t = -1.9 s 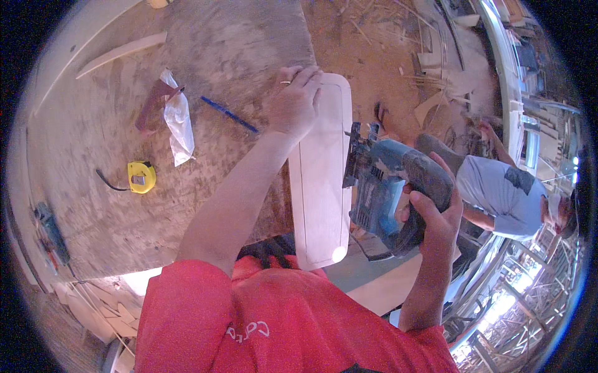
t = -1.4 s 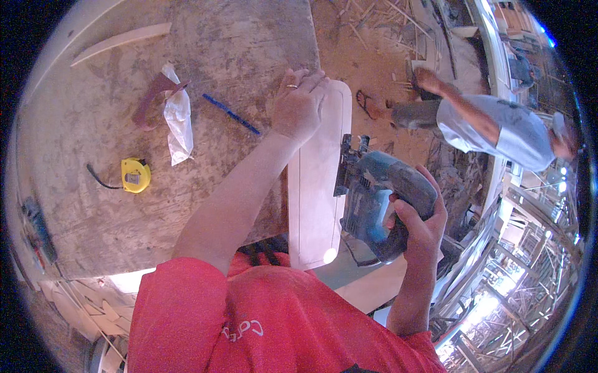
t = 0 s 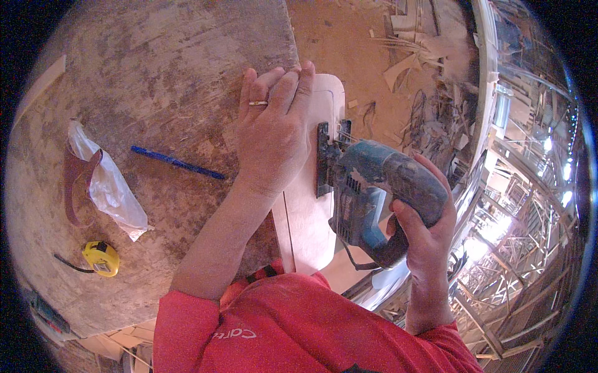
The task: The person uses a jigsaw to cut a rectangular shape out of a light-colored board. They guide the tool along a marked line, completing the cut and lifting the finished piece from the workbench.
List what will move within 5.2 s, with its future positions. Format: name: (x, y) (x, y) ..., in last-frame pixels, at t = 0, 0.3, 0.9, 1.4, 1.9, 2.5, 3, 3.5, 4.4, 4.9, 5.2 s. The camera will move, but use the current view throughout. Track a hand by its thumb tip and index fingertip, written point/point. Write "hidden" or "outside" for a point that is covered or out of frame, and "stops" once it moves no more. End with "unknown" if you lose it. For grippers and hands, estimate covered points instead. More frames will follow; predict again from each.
blue corded jigsaw: (376, 189) (375, 190) (375, 188) (375, 184) (375, 182) (375, 179) (376, 176) (375, 174) (375, 171) stops
left hand: (302, 116)/(307, 65) (301, 117)/(307, 67) (301, 117)/(315, 70) (301, 117)/(318, 74) (300, 118)/(316, 76) (301, 118)/(316, 79) (302, 120)/(319, 80) (301, 119)/(317, 81) (303, 122)/(316, 84) stops
right hand: (397, 206)/(413, 161) (397, 205)/(414, 161) (398, 203)/(417, 158) (397, 200)/(416, 154) (398, 200)/(416, 152) (400, 195)/(419, 149) (399, 191)/(420, 145) (399, 188)/(420, 143) (400, 186)/(420, 141) (401, 184)/(418, 138) (399, 179)/(420, 136)

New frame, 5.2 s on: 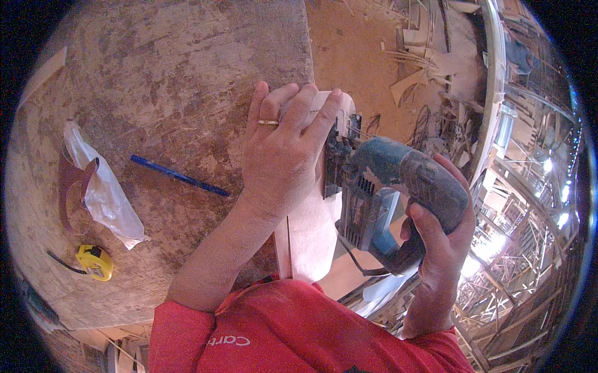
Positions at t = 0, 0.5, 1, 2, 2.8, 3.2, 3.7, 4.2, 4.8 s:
blue corded jigsaw: (389, 188) (388, 187) (386, 186) hidden (387, 196) (388, 196) (389, 198) stops
light wooden board with marked outline: (314, 200) (311, 201) (310, 202) (308, 208) (309, 214) (309, 216) (308, 220) (308, 224) (312, 227)
left hand: (318, 137)/(336, 97) (317, 140)/(334, 99) (315, 140)/(333, 102) (313, 148)/(332, 109) (313, 155)/(333, 116) (315, 157)/(332, 118) (316, 161)/(334, 123) (316, 166)/(331, 128) (317, 165)/(339, 124)

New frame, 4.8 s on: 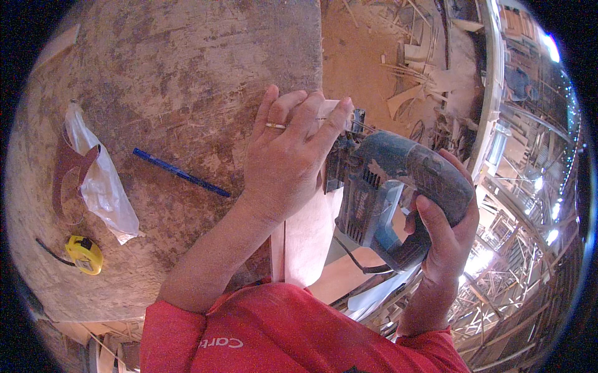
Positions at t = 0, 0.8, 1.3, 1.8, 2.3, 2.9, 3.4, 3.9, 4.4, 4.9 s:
blue corded jigsaw: (392, 182) (392, 181) (391, 183) (390, 183) (389, 185) (388, 184) (391, 182) (394, 179) (399, 172) (404, 165)
light wooden board with marked outline: (314, 204) (312, 205) (312, 208) (309, 210) (307, 212) (305, 214) (308, 213) (310, 211) (314, 206) (317, 204)
left hand: (322, 144)/(346, 105) (320, 146)/(340, 89) (321, 150)/(339, 97) (316, 151)/(338, 101) (316, 153)/(338, 107) (305, 153)/(340, 101) (300, 153)/(343, 97) (299, 155)/(344, 96) (302, 149)/(348, 90) (309, 141)/(355, 83)
right hand: (420, 194)/(443, 154) (419, 195)/(441, 153) (419, 199)/(441, 156) (417, 198)/(441, 154) (413, 202)/(438, 154) (413, 201)/(434, 150) (412, 201)/(435, 147) (413, 198)/(435, 144) (420, 195)/(438, 138) (424, 185)/(444, 130)

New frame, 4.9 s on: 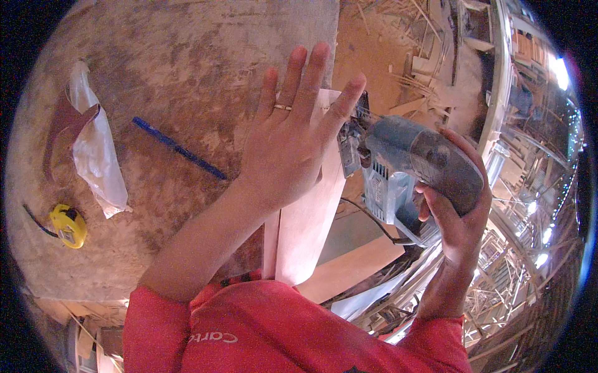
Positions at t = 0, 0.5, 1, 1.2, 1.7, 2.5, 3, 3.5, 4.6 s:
blue corded jigsaw: (405, 166) (407, 144) (405, 134) (405, 135) (398, 137) (394, 163) (383, 191) (387, 192) (394, 197)
light wooden board with marked outline: (313, 197) (313, 182) (303, 172) (308, 181) (297, 171) (277, 173) (258, 188) (266, 176) (301, 186)
left hand: (311, 133)/(364, 78) (314, 100)/(352, 43) (305, 86)/(334, 34) (317, 131)/(337, 74) (321, 212)/(322, 174) (295, 227)/(314, 189) (285, 188)/(284, 152) (328, 94)/(324, 79) (335, 103)/(332, 90)
right hand: (424, 187)/(447, 136) (424, 149)/(437, 98) (416, 123)/(424, 82) (417, 123)/(422, 83) (413, 107)/(412, 84) (415, 131)/(418, 116) (413, 171)/(415, 153) (421, 178)/(430, 155) (421, 194)/(434, 168)

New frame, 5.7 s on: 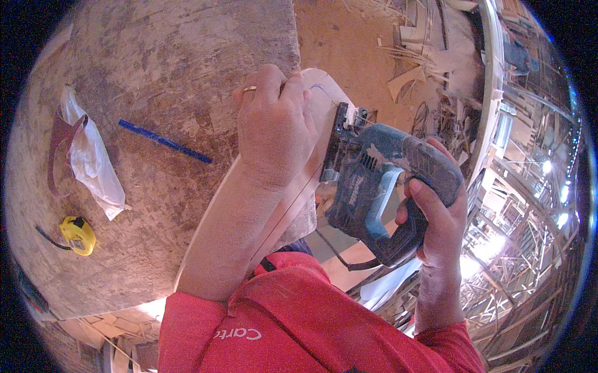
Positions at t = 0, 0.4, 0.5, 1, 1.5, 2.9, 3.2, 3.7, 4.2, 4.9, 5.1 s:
blue corded jigsaw: (386, 182) (387, 180) (388, 179) (386, 177) (388, 176) (396, 167) (395, 164) (397, 160) (400, 157) (401, 151) (402, 150)
left hand: (306, 98)/(299, 80) (306, 98)/(300, 83) (306, 98)/(300, 84) (304, 98)/(297, 86) (303, 99)/(295, 86) (303, 95)/(298, 80) (302, 95)/(295, 93) (304, 83)/(299, 78) (311, 91)/(302, 84) (305, 87)/(299, 79) (304, 88)/(294, 82)
right hand: (414, 178)/(429, 144) (411, 181)/(428, 140) (410, 181)/(427, 141) (410, 183)/(428, 140) (411, 189)/(426, 139) (414, 184)/(428, 129) (413, 183)/(425, 124) (417, 175)/(427, 117) (420, 175)/(428, 117) (419, 172)/(429, 108) (421, 172)/(430, 108)

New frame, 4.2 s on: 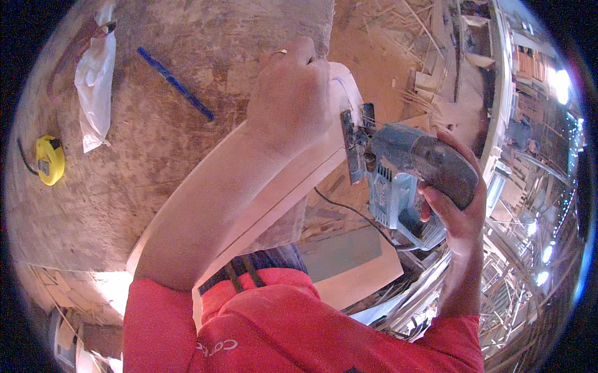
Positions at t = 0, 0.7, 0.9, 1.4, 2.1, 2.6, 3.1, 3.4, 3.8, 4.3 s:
blue corded jigsaw: (406, 171) (409, 165) (409, 164) (412, 164) (411, 160) stops
left hand: (330, 89)/(322, 81) (325, 83)/(320, 74) (324, 83)/(315, 76) (324, 84)/(314, 79) (322, 79)/(328, 69) (323, 81)/(325, 69) (323, 89)/(318, 79) (329, 90)/(327, 79) (327, 83)/(324, 74) (326, 88)/(329, 80)

